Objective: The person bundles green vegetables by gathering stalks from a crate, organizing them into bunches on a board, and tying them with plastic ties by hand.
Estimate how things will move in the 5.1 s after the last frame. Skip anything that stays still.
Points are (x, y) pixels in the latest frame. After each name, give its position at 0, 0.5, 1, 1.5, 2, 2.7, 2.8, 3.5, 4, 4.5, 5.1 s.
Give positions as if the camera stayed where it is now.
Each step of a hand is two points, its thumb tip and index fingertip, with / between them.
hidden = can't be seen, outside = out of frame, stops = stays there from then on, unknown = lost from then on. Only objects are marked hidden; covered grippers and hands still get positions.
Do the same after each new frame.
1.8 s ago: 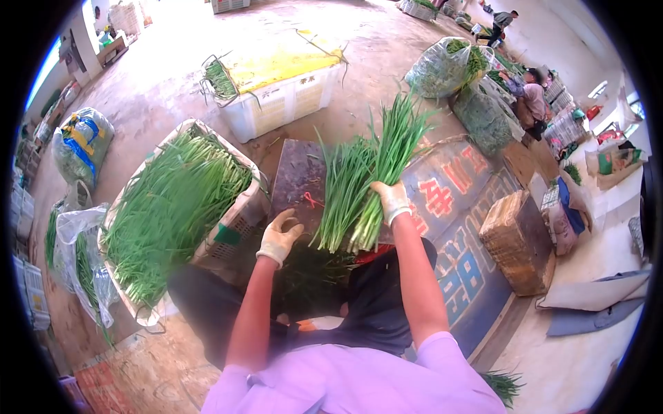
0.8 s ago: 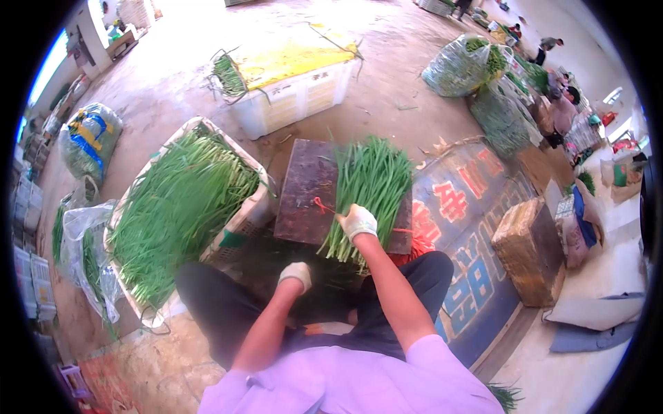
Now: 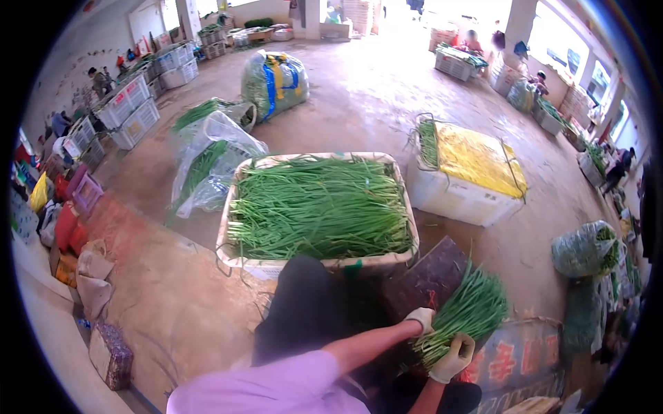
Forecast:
bunch of green chives: hidden hidden (363, 205) (358, 198) (341, 228) (373, 256) (378, 269) (344, 233) (331, 235) (337, 234) (340, 234)
handful of loose chive stalks: hidden hidden hidden hidden hidden hidden hidden hidden (426, 274) (387, 273) (378, 275)
left hand: (434, 334)/(432, 321) (382, 240)/(378, 225) (374, 237)/(371, 211) (364, 219)/(359, 199) (352, 251)/(348, 213) (366, 294)/(382, 279) (350, 264)/(380, 261) (354, 239)/(356, 231) (339, 231)/(344, 230) (348, 241)/(347, 229) (350, 248)/(351, 234)
right hand: (455, 337)/(455, 338) (358, 347)/(370, 328) (353, 341)/(361, 327) (386, 293)/(395, 276) (409, 220)/(408, 214) (430, 273)/(431, 263) (423, 286)/(432, 276) (374, 299)/(385, 283) (406, 290)/(400, 284) (374, 286)/(374, 279) (359, 282)/(369, 266)

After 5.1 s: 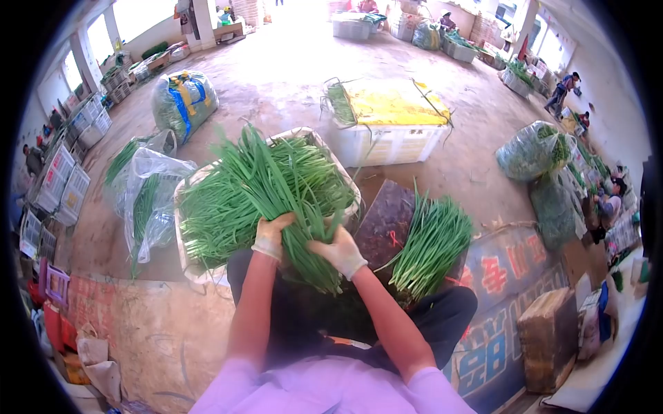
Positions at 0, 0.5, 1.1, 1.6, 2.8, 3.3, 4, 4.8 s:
bunch of green chives: (280, 207) (225, 214) (238, 195) (221, 214) (224, 210) (211, 218) (217, 227) (232, 226)
handful of loose chive stalks: (327, 230) (390, 255) (302, 211) (387, 239) (329, 195) (324, 194) (498, 193) (403, 116)
left hand: (293, 216)/(290, 204) (216, 194)/(219, 194) (248, 205)/(251, 188) (200, 196)/(207, 196) (220, 198)/(228, 199) (222, 208)/(226, 204) (193, 217)/(199, 214) (212, 212)/(215, 209)
right hand: (312, 242)/(316, 225) (413, 226)/(404, 237) (297, 231)/(298, 224) (386, 223)/(387, 220) (320, 214)/(330, 205) (327, 221)/(331, 211) (469, 188)/(476, 182) (383, 141)/(398, 128)

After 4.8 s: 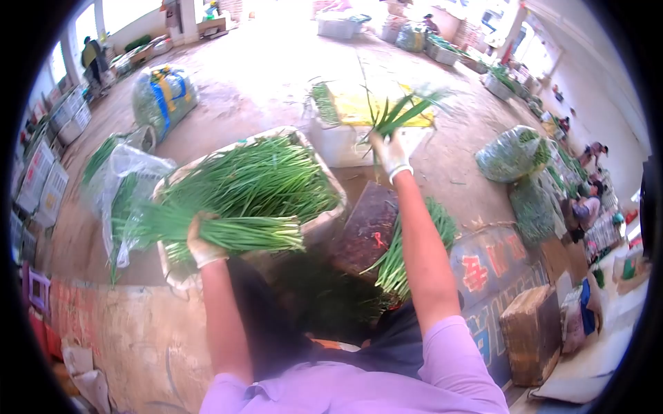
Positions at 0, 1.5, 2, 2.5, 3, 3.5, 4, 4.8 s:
bunch of green chives: (218, 230) (231, 226) (242, 223) (243, 222) (248, 222) (244, 219) (253, 214) (252, 222)
left hand: (196, 215)/(200, 212) (204, 214)/(210, 212) (213, 215)/(220, 210) (213, 215)/(220, 209) (218, 215)/(225, 209) (212, 215)/(220, 207) (216, 210)/(227, 202) (236, 201)/(241, 200)
right hand: (375, 143)/(389, 131) (327, 235)/(325, 236) (324, 229)/(320, 232) (338, 223)/(332, 226) (323, 217)/(321, 225) (351, 232)/(341, 230) (321, 235)/(314, 236) (315, 262)/(327, 214)

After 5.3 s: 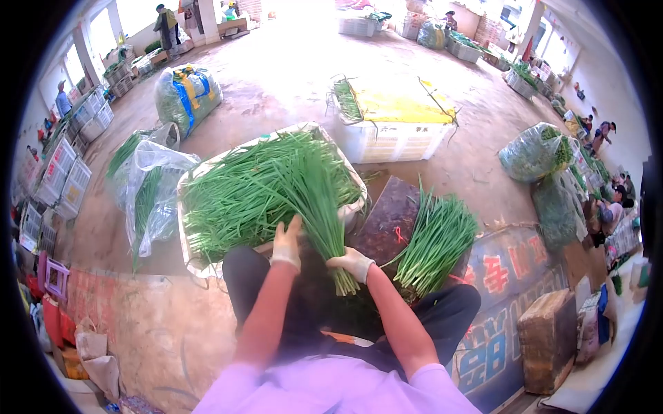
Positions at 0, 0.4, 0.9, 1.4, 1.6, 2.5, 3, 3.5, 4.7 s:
bunch of green chives: (319, 212) (323, 219) (321, 223) (312, 223) (308, 222) (309, 224) (312, 224) (315, 221) (310, 225)
few thin chive leaves: hidden hidden (350, 234) (371, 238) (381, 255) (384, 253) (352, 238) (358, 239) hidden
left hand: (295, 218)/(293, 219) (319, 240)/(334, 239) (329, 245)/(344, 242) (327, 244)/(333, 239) (324, 241)/(328, 237) (325, 242)/(332, 241) (305, 240)/(337, 235) (328, 249)/(343, 241) (326, 248)/(336, 238)
right hand: (328, 263)/(326, 254) (336, 253)/(339, 253) (350, 253)/(350, 247) (358, 253)/(354, 252) (391, 249)/(387, 250) (372, 244)/(369, 243) (345, 252)/(346, 253) (345, 260)/(345, 253) (364, 278)/(369, 269)

